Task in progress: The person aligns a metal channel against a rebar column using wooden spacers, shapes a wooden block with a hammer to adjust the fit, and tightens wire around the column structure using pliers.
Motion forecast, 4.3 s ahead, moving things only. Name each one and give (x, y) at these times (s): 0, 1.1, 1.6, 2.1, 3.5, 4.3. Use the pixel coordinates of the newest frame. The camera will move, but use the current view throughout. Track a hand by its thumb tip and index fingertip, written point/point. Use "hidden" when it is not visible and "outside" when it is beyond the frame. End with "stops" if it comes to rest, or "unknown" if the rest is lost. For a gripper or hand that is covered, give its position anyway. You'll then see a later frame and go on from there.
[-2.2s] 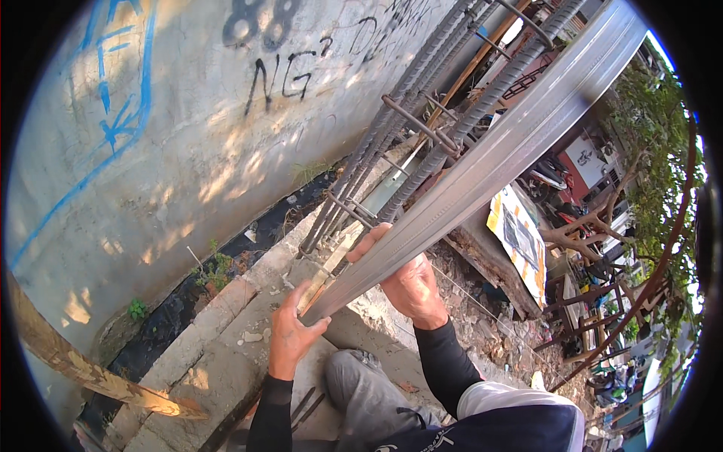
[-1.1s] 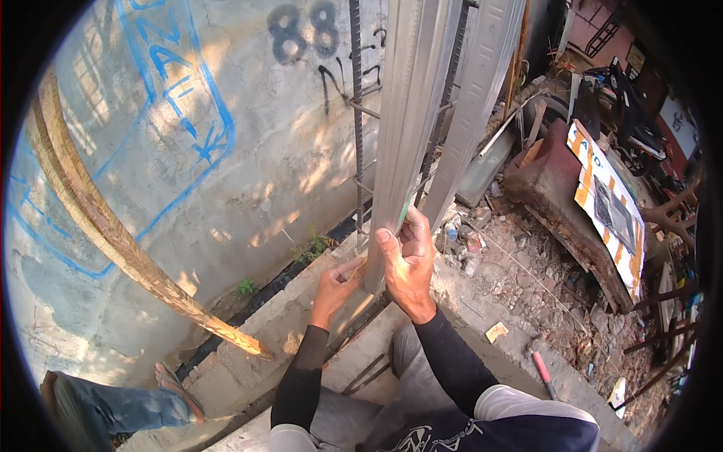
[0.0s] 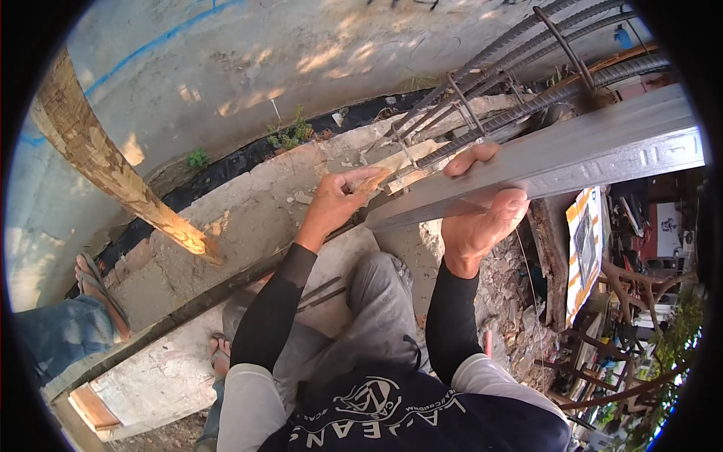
long silver metal channel: (537, 166) (454, 122) (489, 153) (495, 232) (265, 49) (265, 49)
short pale wooden stick: (390, 169) (370, 174) (390, 170) (399, 171) (356, 167) (292, 185)
left hand: (363, 198)/(376, 177) (353, 197)/(371, 177) (363, 199)/(378, 178) (366, 204)/(381, 173) (339, 186)/(341, 165) (253, 224)/(260, 200)
right hand: (518, 203)/(506, 141) (474, 147)/(508, 122) (435, 167)/(489, 144) (416, 201)/(429, 188) (371, 245)/(386, 219) (383, 311)/(386, 316)

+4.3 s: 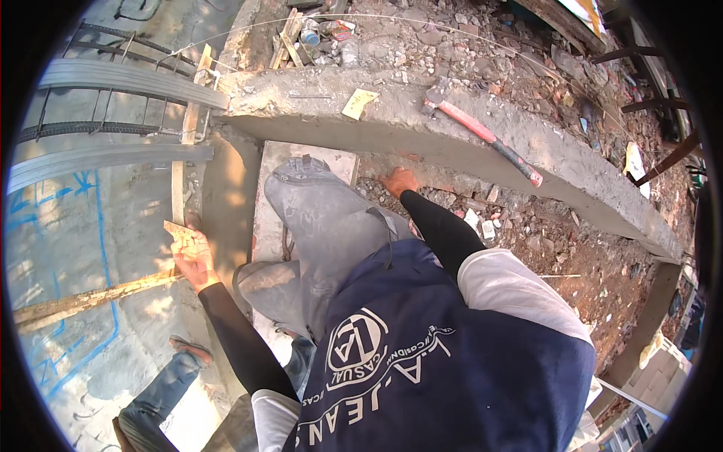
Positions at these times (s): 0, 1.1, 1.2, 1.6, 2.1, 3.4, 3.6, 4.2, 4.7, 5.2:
short pale wooden stick: (177, 194) (214, 233) (216, 235) (248, 234) (275, 211) (271, 214) (277, 208) (268, 219) stops
dark metal pliers: (288, 219) (288, 219) (288, 219) (288, 219) (288, 219) (290, 240) (293, 191) (419, 198) (394, 179) (414, 181)
small orange-brown wood chip: (181, 234) (209, 279) (210, 279) (246, 267) hidden hidden hidden (280, 242) stops
left hand: (178, 236)/(175, 220) (216, 285)/(221, 263) (215, 286)/(220, 264) (247, 275)/(245, 260) (277, 229)/(271, 227) (269, 238)/(261, 233) (276, 233)/(263, 227) (273, 245)/(256, 236) (268, 266)/(259, 261) (268, 265)/(261, 260)
right hand: (385, 175)/(398, 175) (437, 200)/(429, 201) (453, 200)/(445, 197) (437, 215)/(441, 215) (397, 169)/(400, 163) (305, 233)/(289, 227) (313, 210)/(308, 189) (418, 200)/(418, 202) (392, 184)/(387, 185) (406, 171)/(409, 187)

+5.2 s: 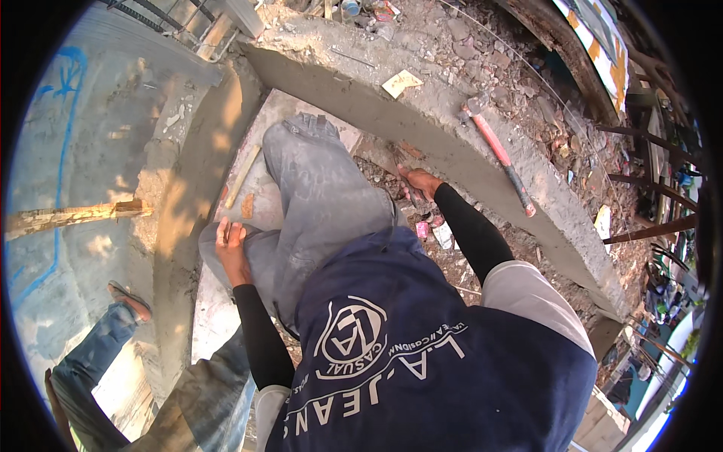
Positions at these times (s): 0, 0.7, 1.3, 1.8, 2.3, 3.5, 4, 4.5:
dark metal pliers: (404, 175) (395, 169) (390, 165) (400, 172) (412, 171) (407, 197) (390, 167) (413, 168)
left hand: (236, 224)/(227, 218) (237, 224)/(228, 217) (239, 225)/(230, 218) (244, 221)/(234, 215) (241, 221)/(232, 213) (234, 223)/(228, 213) (236, 242)/(231, 233) (239, 230)/(234, 222)
right hand: (398, 164)/(397, 180) (389, 168)/(382, 175) (389, 160)/(382, 173) (389, 165)/(398, 175) (407, 188)/(415, 193) (403, 201)/(403, 209) (384, 170)/(377, 169) (398, 166)/(408, 176)

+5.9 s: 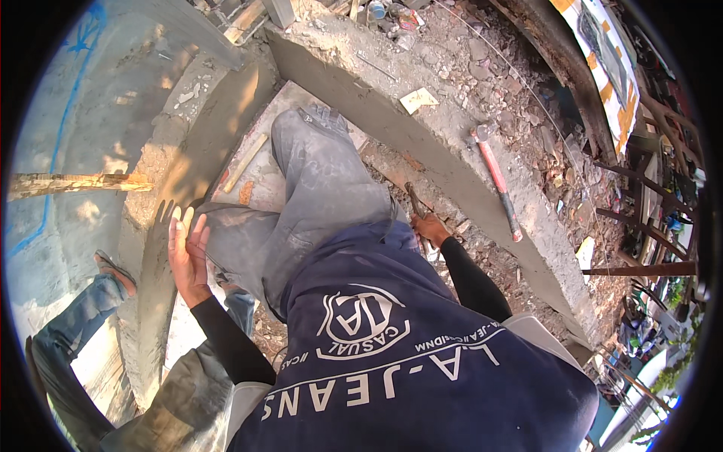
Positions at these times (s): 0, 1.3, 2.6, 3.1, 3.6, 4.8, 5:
dark metal pliers: (417, 208) (404, 184) (435, 217) (429, 202) hidden hidden hidden
thin tie wire: hidden hidden (409, 219) (321, 177) (365, 178) (311, 137) (285, 142)
left hand: (180, 221)/(179, 207) (234, 219)/(232, 207) (407, 193)/(421, 189) (317, 168)/(323, 158) (338, 168)/(342, 156) (237, 175)/(235, 169) (232, 177)/(228, 171)
right hand: (410, 215)/(412, 227) (390, 172)/(398, 185) (429, 232)/(415, 230) (427, 217)/(431, 207) (379, 190)/(375, 174) (310, 139)/(312, 144) (290, 156)/(293, 158)

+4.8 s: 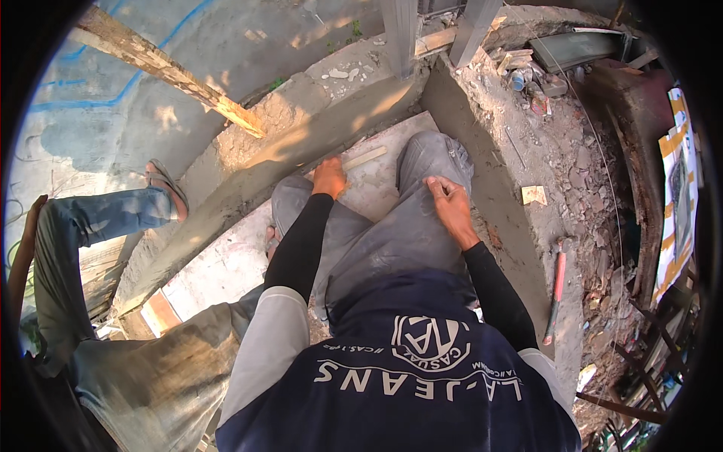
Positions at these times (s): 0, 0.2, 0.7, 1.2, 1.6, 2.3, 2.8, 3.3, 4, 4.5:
short pale wooden stick: (358, 160) (354, 153) (320, 167) (310, 88) (352, 57) (372, 46) (399, 30) stops
thin tie wire: (432, 175) (406, 167) (353, 175) (437, 109) (466, 104) (453, 66) (448, 54) (437, 39) (423, 38) (418, 38)
left hand: (337, 167)/(338, 160) (332, 167)/(330, 158) (300, 190)/(303, 187) (300, 116)/(296, 108) (361, 43)/(360, 44) (399, 27)/(400, 25) (395, 29)/(390, 28) (389, 27)/(387, 28) (389, 27)/(383, 27) (381, 23)/(384, 24)
right hand: (431, 178)/(428, 182) (406, 182)/(405, 184) (347, 185)/(352, 180) (445, 133)/(443, 130) (475, 137)/(472, 132) (471, 94)/(471, 77) (456, 84)/(457, 63) (448, 59)/(450, 37) (434, 54)/(438, 49) (433, 48)/(428, 45)

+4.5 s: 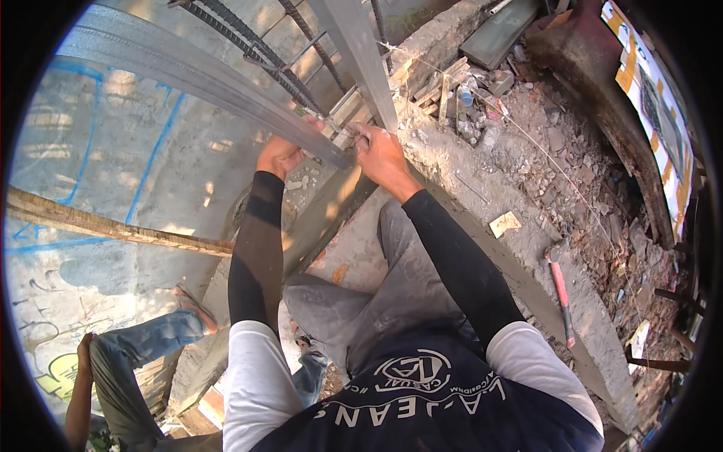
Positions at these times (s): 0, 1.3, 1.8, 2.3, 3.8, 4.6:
thin tie wire: (341, 129) (340, 128) (341, 127) (320, 125) (329, 125) (311, 118)
left hand: (310, 121)/(314, 118) (324, 127)/(322, 123) (317, 125)/(318, 119) (315, 127)/(316, 120) (311, 125)/(316, 122) (310, 122)/(314, 124)
right hand: (357, 133)/(353, 130) (355, 129)/(358, 129) (353, 126)/(354, 127) (345, 148)/(332, 127) (344, 136)/(345, 130) (315, 125)/(323, 128)

